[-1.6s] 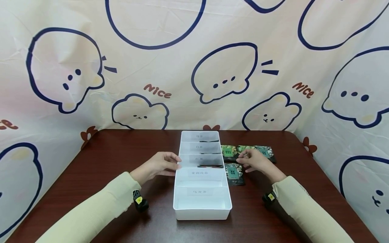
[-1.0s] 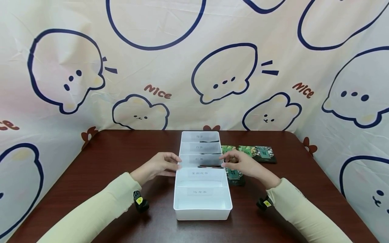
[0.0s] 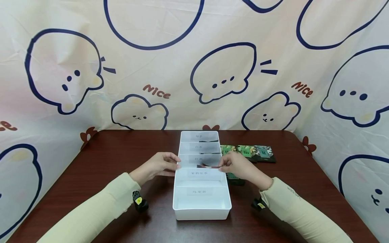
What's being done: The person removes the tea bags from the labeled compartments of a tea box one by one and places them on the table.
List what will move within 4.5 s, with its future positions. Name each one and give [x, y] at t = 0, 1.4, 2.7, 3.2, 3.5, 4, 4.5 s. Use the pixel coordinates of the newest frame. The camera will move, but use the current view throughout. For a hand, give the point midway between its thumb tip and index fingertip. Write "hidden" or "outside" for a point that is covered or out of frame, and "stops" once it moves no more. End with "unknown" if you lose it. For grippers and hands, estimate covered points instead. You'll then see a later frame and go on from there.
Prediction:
red tea bag: [210, 164] [219, 152] [255, 163] [256, 171] [255, 172] [255, 173] [254, 174]
right hand: [216, 170] [227, 148] [256, 152] [254, 159] [253, 161] [253, 165] [252, 167]

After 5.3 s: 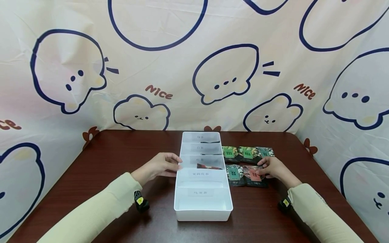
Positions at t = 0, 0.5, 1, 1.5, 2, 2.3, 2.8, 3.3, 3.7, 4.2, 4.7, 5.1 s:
red tea bag: hidden hidden hidden [209, 166] [210, 166] [211, 164] [213, 162] [229, 152] [249, 148] [272, 155] [281, 168] [280, 176]
right hand: [253, 169] [253, 167] [232, 155] [213, 170] [217, 171] [219, 170] [222, 165] [236, 145] [255, 137] [277, 145] [282, 158] [279, 165]

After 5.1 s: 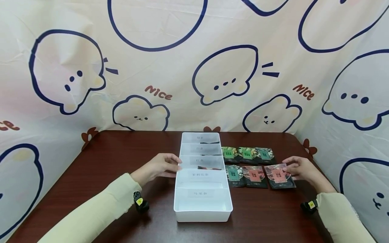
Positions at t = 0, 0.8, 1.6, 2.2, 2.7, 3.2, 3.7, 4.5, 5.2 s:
red tea bag: [210, 167] [210, 167] [210, 167] [210, 167] [210, 167] [210, 167] [210, 167] [211, 167] [221, 153]
right hand: [279, 166] [276, 168] [275, 169] [276, 166] [255, 153] [222, 163] [213, 171] [217, 172] [227, 150]

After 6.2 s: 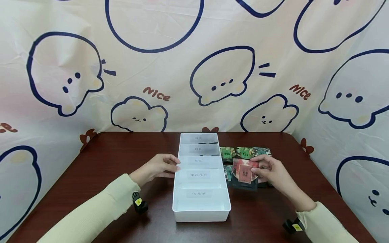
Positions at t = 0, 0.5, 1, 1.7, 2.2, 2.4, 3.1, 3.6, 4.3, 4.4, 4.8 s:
red tea bag: [245, 174] [241, 198] [240, 201] stops
right hand: [248, 165] [237, 186] [236, 191] [237, 194] [237, 193] [236, 189] [224, 147] [213, 154] stops

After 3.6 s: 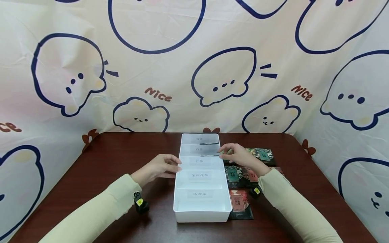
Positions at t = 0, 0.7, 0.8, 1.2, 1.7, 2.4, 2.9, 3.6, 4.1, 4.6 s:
white tea bag: [210, 155] [210, 154] [210, 155] [210, 153] [210, 151] [229, 147] [247, 164] [268, 196] [267, 202] [264, 203]
right hand: [214, 155] [212, 156] [212, 156] [213, 157] [214, 152] [232, 136] [249, 152] [266, 181] [264, 188] [262, 192]

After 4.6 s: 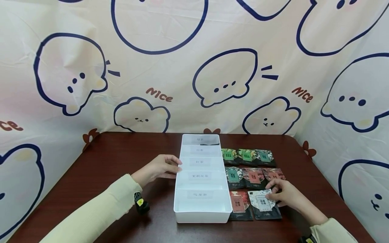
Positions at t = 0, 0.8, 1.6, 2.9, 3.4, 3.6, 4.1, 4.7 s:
green tea bag: [210, 144] [210, 144] [210, 144] [209, 143] [209, 141] [210, 137] [223, 131] [247, 161]
right hand: [262, 193] [263, 195] [262, 168] [212, 146] [212, 142] [214, 135] [226, 122] [249, 150]

